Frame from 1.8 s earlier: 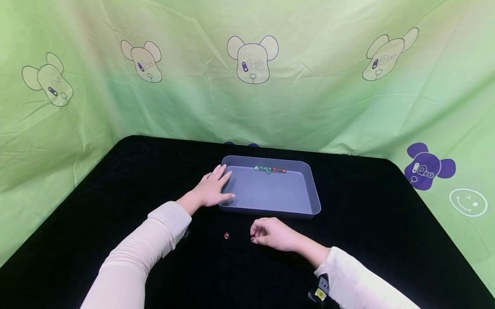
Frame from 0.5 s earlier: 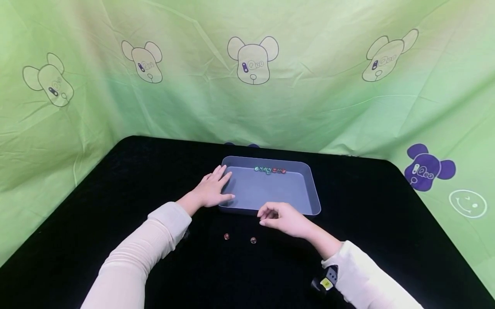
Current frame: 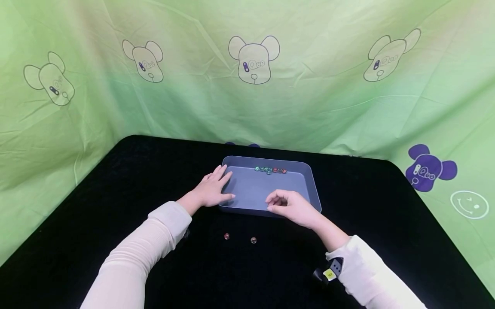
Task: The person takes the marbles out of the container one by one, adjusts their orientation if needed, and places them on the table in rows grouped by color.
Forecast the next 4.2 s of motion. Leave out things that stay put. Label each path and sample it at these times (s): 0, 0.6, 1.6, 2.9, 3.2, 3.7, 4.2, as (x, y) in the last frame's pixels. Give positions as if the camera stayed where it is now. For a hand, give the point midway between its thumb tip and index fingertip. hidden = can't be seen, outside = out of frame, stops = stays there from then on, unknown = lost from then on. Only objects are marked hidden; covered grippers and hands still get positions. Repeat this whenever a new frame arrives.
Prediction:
right hand: (279, 206) (286, 198) (291, 188) (294, 178) (295, 176) (295, 172) (296, 169)

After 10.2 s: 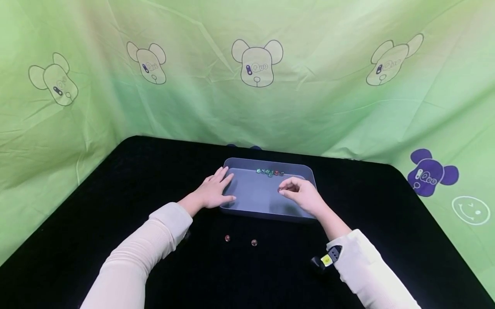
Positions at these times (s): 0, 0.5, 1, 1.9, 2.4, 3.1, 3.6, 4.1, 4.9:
red-orange glass marble: (280, 190) (281, 200) (286, 210) (284, 227) (283, 235) (280, 243) (279, 248) stops
right hand: (292, 190) (293, 202) (298, 211) (296, 227) (294, 236) (293, 244) (293, 249) stops

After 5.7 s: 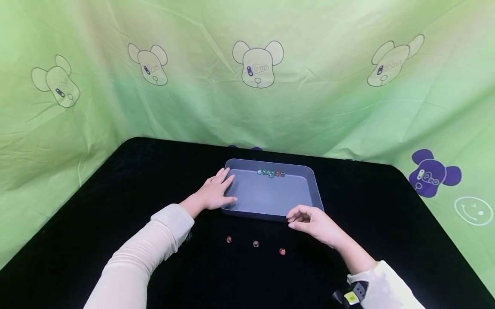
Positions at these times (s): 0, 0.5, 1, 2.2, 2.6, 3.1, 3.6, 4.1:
right hand: (300, 222) (303, 205) (302, 197) (301, 180) (299, 176) (299, 175) (298, 172) (295, 172)

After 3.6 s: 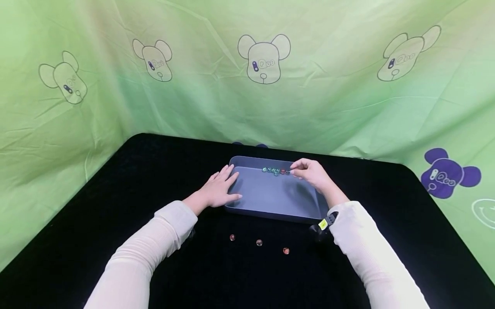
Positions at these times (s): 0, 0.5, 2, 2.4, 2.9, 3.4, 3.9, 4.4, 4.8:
dark clear glass marble: (288, 173) (288, 173) (288, 173) (288, 173) (288, 173) (289, 174) (291, 175) (291, 178) (293, 183)
right hand: (304, 171) (301, 171) (302, 173) (301, 173) (302, 175) (303, 177) (304, 176) (304, 179) (305, 183)

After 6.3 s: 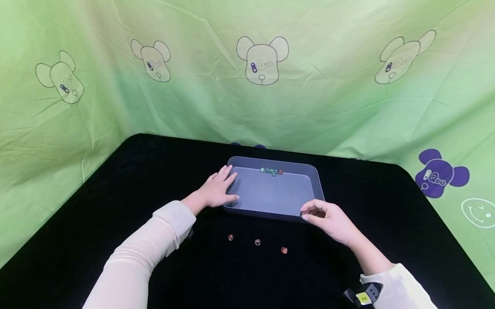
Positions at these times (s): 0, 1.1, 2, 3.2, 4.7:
dark clear glass marble: (302, 214) (308, 245) (311, 252) stops
right hand: (315, 214) (321, 246) (324, 253) (324, 243) (313, 193)

